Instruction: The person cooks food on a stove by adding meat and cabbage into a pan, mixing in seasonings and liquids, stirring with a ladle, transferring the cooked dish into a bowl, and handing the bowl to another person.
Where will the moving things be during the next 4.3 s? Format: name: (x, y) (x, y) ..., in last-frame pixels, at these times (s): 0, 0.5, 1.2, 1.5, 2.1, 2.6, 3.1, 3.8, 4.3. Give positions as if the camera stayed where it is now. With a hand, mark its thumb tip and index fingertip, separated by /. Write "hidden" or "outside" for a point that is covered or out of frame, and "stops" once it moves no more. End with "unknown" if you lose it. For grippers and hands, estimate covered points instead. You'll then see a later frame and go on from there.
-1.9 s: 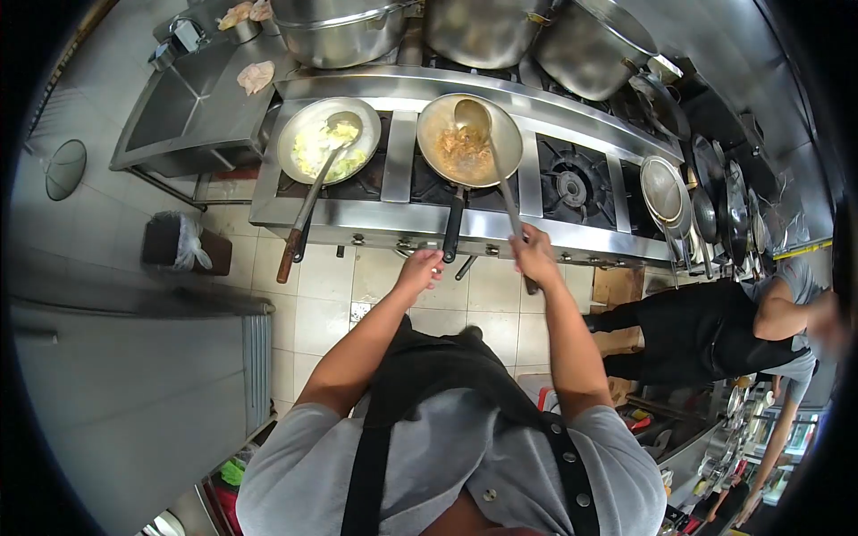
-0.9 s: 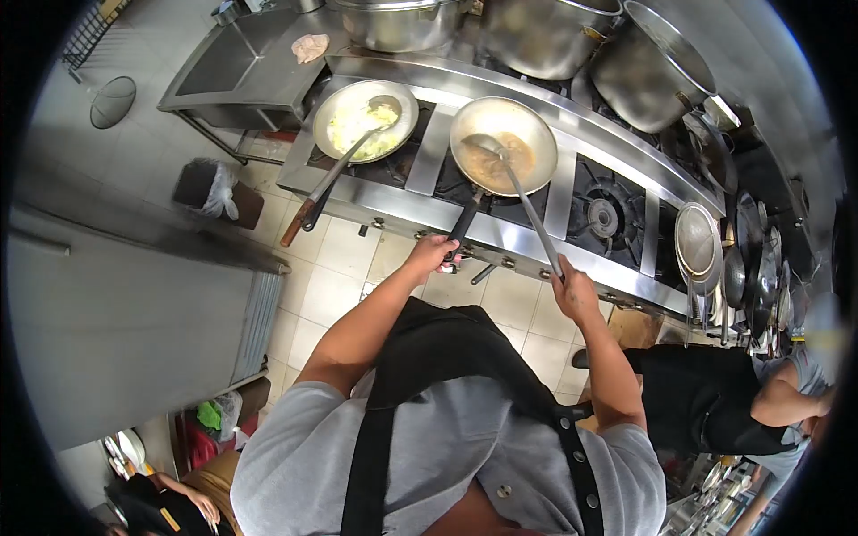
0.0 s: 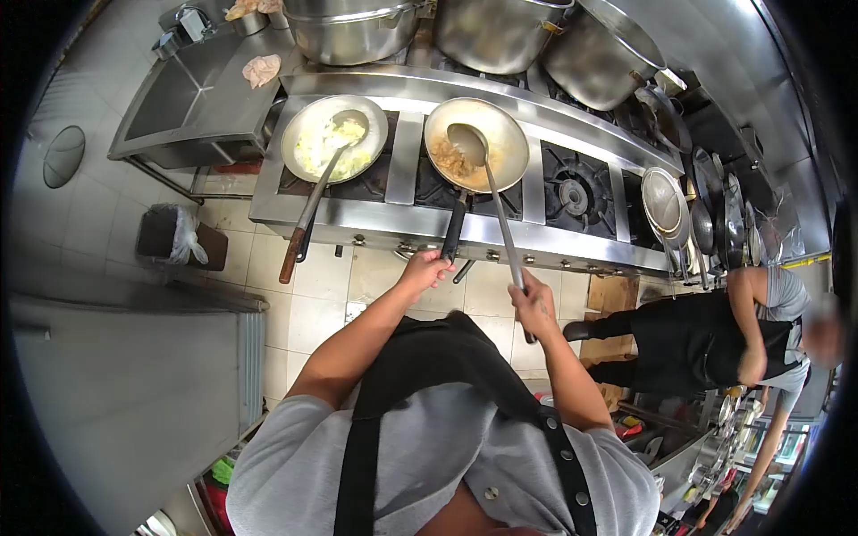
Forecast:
long metal ladle with wooden grip: (501, 218) (511, 205) (521, 201) (504, 223) (466, 206) (464, 221) stops
left hand: (448, 261)/(452, 262) (448, 262)/(452, 262) (447, 262)/(452, 260) (443, 261)/(447, 260) (433, 257)/(435, 257) (436, 231)/(454, 256) (542, 419)/(528, 423) (459, 415)/(449, 411) (382, 467)/(401, 462)
right hand: (513, 288)/(515, 274) (515, 260)/(514, 252) (516, 255)/(518, 244) (518, 300)/(523, 281) (450, 267)/(455, 266) (461, 344)/(478, 333) outside outside (174, 534)/(169, 532)

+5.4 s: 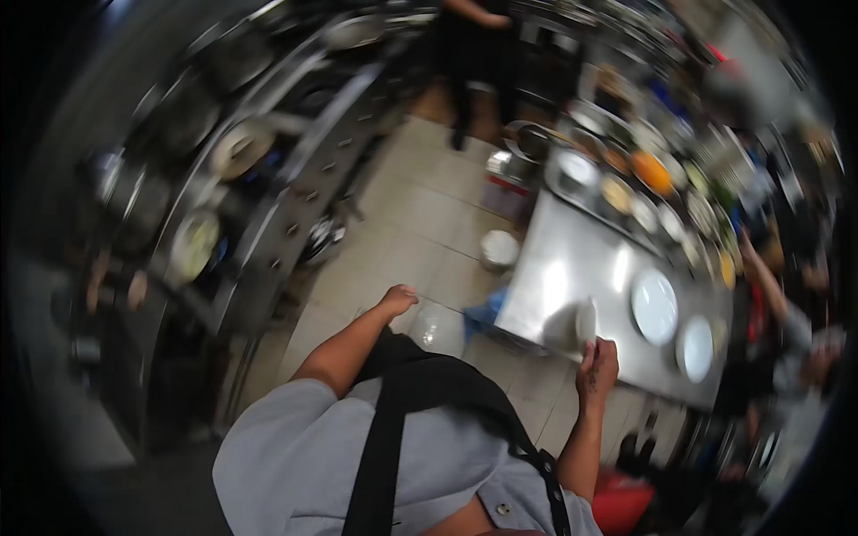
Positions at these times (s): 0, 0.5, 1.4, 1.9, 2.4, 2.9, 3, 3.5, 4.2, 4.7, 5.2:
metal frying pan with black handle: (243, 149) (243, 149) (247, 145) (290, 129) (363, 166) (477, 173) (497, 178) (520, 184) (559, 194) (605, 205) (624, 218)
long metal ladle with wooden grip: (284, 163) (284, 163) (279, 134) (336, 141) (359, 219) (499, 269) (547, 295) (605, 351) (609, 351) (604, 339) (608, 341)
white square bowl: (587, 326) (589, 265) hidden hidden (598, 273) stops
left hand: (417, 302)/(413, 291) (299, 230)/(302, 231) (276, 177)/(271, 179) (298, 193)/(293, 195) (340, 246)/(336, 246) (412, 268)/(407, 266) (432, 273)/(427, 271) (460, 278)/(455, 275) (482, 281)/(478, 276) (507, 281)/(503, 275) (516, 268)/(515, 257)
right hand: (593, 346)/(596, 346) (553, 251)/(565, 243) (307, 134)/(307, 127) (348, 160)/(352, 168) (369, 241)/(358, 249) (519, 341)/(491, 327) (561, 374)/(534, 357) (583, 406)/(575, 403) (579, 425)/(572, 408) (590, 428)/(613, 410) (584, 422)/(605, 407)

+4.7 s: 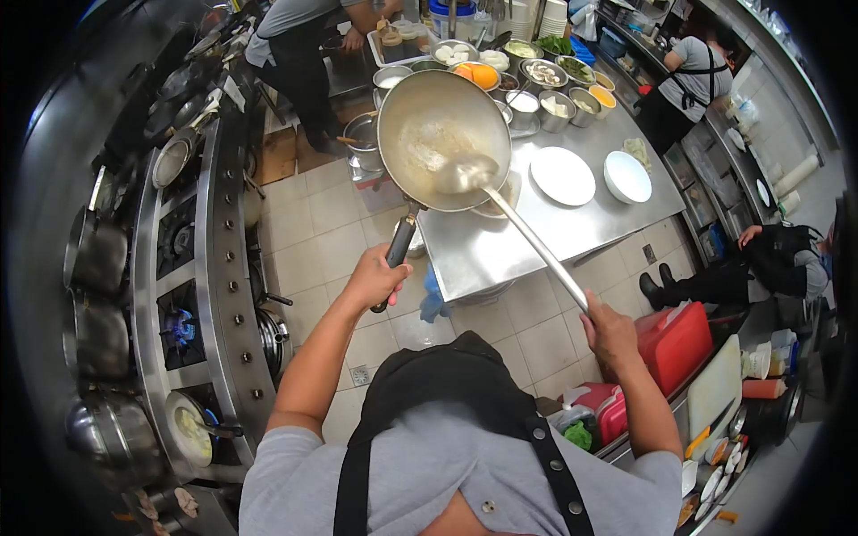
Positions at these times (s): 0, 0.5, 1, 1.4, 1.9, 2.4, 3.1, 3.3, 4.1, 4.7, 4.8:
metal frying pan with black handle: (444, 141) (470, 137) (500, 145) (503, 143) (505, 144) (487, 137) (232, 220) (199, 250) (219, 227) (269, 203) (267, 202)
long metal ladle with wooden grip: (534, 241) (541, 239) (555, 238) (563, 217) (560, 234) (571, 234) (284, 256) (235, 270) (241, 253) (291, 236) (290, 234)
white square bowl: (496, 194) (496, 194) (496, 194) (496, 194) (496, 194) (496, 194) (496, 194) (496, 194) (492, 189) (590, 156) (612, 143)
left hand: (409, 270)/(403, 268) (410, 253)/(403, 245) (409, 250)/(403, 235) (410, 254)/(401, 243) (414, 254)/(406, 242) (408, 254)/(400, 244) (286, 308)/(283, 308) (245, 315)/(246, 317) (259, 295)/(267, 297) (312, 270)/(318, 273) (312, 273)/(317, 275)
right hand: (584, 317)/(588, 289) (576, 315)/(582, 291) (589, 315)/(596, 291) (597, 303)/(607, 280) (606, 305)/(611, 280) (627, 302)/(630, 278) (301, 287)/(305, 292) (285, 258)/(289, 257) (509, 214)/(502, 220) (614, 180)/(607, 184) (634, 168)/(625, 172)

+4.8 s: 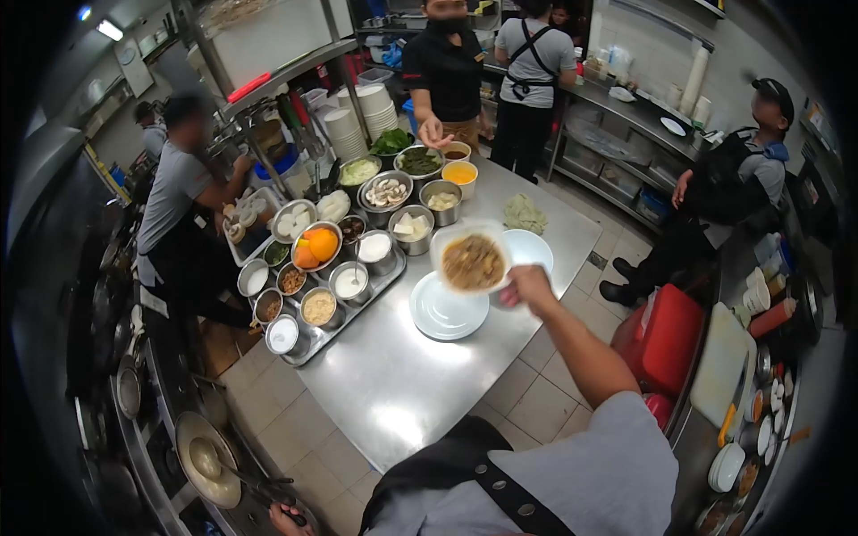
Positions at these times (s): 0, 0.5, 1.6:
metal frying pan with black handle: (208, 460) (209, 481) (219, 500)
long metal ladle with wooden grip: (239, 477) (242, 494) (257, 516)
white square bowl: (472, 260) (481, 177) (470, 155)
left hand: (272, 500)/(277, 500) (280, 518)/(283, 517) (293, 534)/(294, 530)
right hand: (510, 273)/(502, 281) (505, 190)/(501, 197) (488, 160)/(487, 168)

